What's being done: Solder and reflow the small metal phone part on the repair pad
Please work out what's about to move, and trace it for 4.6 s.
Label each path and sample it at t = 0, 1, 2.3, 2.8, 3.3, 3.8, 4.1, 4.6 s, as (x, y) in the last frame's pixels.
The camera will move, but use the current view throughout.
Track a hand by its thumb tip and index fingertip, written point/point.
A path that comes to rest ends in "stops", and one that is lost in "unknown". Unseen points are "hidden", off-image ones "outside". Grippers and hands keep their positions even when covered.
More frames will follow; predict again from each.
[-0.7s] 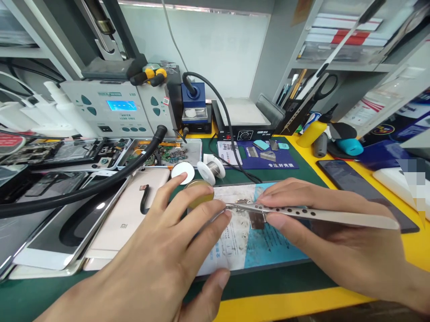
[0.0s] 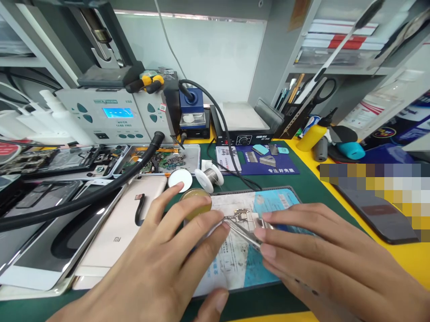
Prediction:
metal tweezers: (259, 244) (257, 245) (318, 232) (281, 188) (274, 183) (272, 183) (270, 182) (268, 181)
right hand: (297, 269)/(259, 256) (293, 281)/(257, 260) (279, 228)/(275, 223) (265, 198)/(263, 197) (259, 192)/(257, 190) (257, 190)/(254, 191) (257, 190)/(254, 191) (254, 186)/(254, 191)

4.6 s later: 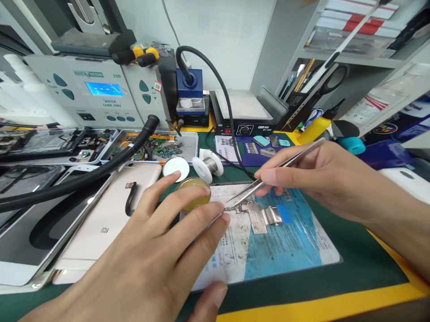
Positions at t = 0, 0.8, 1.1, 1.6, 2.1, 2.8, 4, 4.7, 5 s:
metal tweezers: (275, 171) (276, 171) (277, 172) (279, 172) (279, 174) (279, 174) (278, 176) (363, 157) (399, 150)
left hand: (216, 268)/(231, 229) (213, 269)/(231, 232) (214, 264)/(229, 230) (215, 264)/(232, 228) (214, 267)/(230, 233) (214, 264)/(230, 228) (215, 266)/(231, 229) (184, 230)/(190, 177) (194, 215)/(193, 171)
right hand: (260, 176)/(258, 182) (262, 177)/(257, 178) (263, 179)/(259, 179) (264, 177)/(261, 178) (263, 184)/(261, 179) (264, 182)/(259, 179) (262, 183)/(258, 178) (345, 150)/(317, 164) (382, 137)/(334, 158)

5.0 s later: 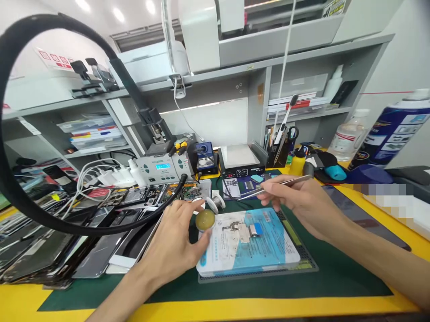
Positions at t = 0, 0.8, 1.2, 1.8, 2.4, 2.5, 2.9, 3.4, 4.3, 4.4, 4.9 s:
metal tweezers: (277, 186) (277, 185) (277, 188) (281, 182) (278, 177) (278, 177) (285, 172) (276, 175) stops
round tin of amber flux: (205, 220) (182, 202) stops
white flux tin lid with yellow label: (199, 204) (199, 204) (199, 204) (199, 204) (199, 204) (199, 204) (199, 204) (199, 206) (185, 187) (180, 196) (185, 199)
white spool of solder wire: (216, 202) (216, 202) (216, 202) (216, 202) (217, 186) (217, 185) (234, 188) stops
left hand: (204, 227)/(203, 203) (185, 207)/(184, 193) (191, 202)/(190, 195) (215, 199)/(214, 200) (218, 181)/(214, 179) (219, 180)/(215, 178) (232, 178)/(228, 174) (205, 198)/(202, 192) (192, 190)/(185, 188) (190, 195)/(182, 194) (187, 204)/(181, 201)
right hand: (262, 183)/(261, 191) (264, 181)/(261, 189) (265, 183)/(262, 192) (268, 177)/(266, 187) (269, 174)/(268, 182) (269, 173)/(269, 182) (274, 168)/(274, 174) (271, 170)/(271, 176) stops

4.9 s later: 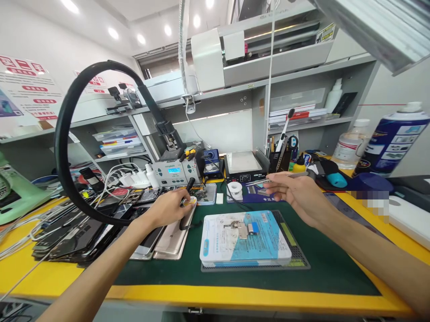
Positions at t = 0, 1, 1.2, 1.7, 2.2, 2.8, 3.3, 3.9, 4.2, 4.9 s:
metal tweezers: (273, 179) (273, 180) (272, 179) (273, 179) (272, 180) (272, 180) (268, 188) (265, 190) (272, 185) (264, 192)
round tin of amber flux: (192, 203) (209, 198) stops
white flux tin lid with yellow label: (192, 199) (209, 195) stops
left hand: (194, 204)/(189, 201) (212, 198)/(211, 191) (214, 199)/(213, 192) (213, 201)/(210, 197) (212, 203)/(211, 198) (211, 203)/(209, 200) (195, 185)/(194, 183) (153, 115)/(147, 115) (158, 112)/(151, 111) (161, 111)/(153, 113)
right hand: (267, 175)/(267, 181) (266, 175)/(267, 180) (267, 175)/(267, 180) (267, 175)/(267, 181) (267, 175)/(267, 181) (267, 175)/(265, 182) (256, 192)/(252, 191) (257, 187)/(257, 199) (260, 183)/(259, 192) (261, 187)/(256, 194)

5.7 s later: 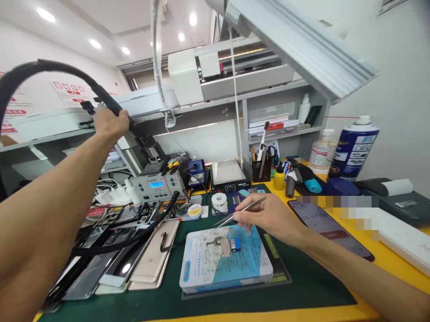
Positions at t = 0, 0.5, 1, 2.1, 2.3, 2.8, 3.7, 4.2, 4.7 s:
metal tweezers: (240, 212) (234, 227) (232, 227) (237, 220) (236, 221) (237, 215) (171, 171) hidden hidden
black hot air gun with hose: (120, 115) (121, 134) (126, 199) (161, 171) (155, 174) (40, 160) outside outside outside
right hand: (233, 220)/(236, 218) (226, 228)/(231, 232) (225, 229)/(230, 231) (229, 222)/(232, 223) (230, 226)/(233, 224) (230, 218)/(234, 219) (166, 178)/(175, 180) (167, 181)/(169, 172) (169, 182)/(170, 173)

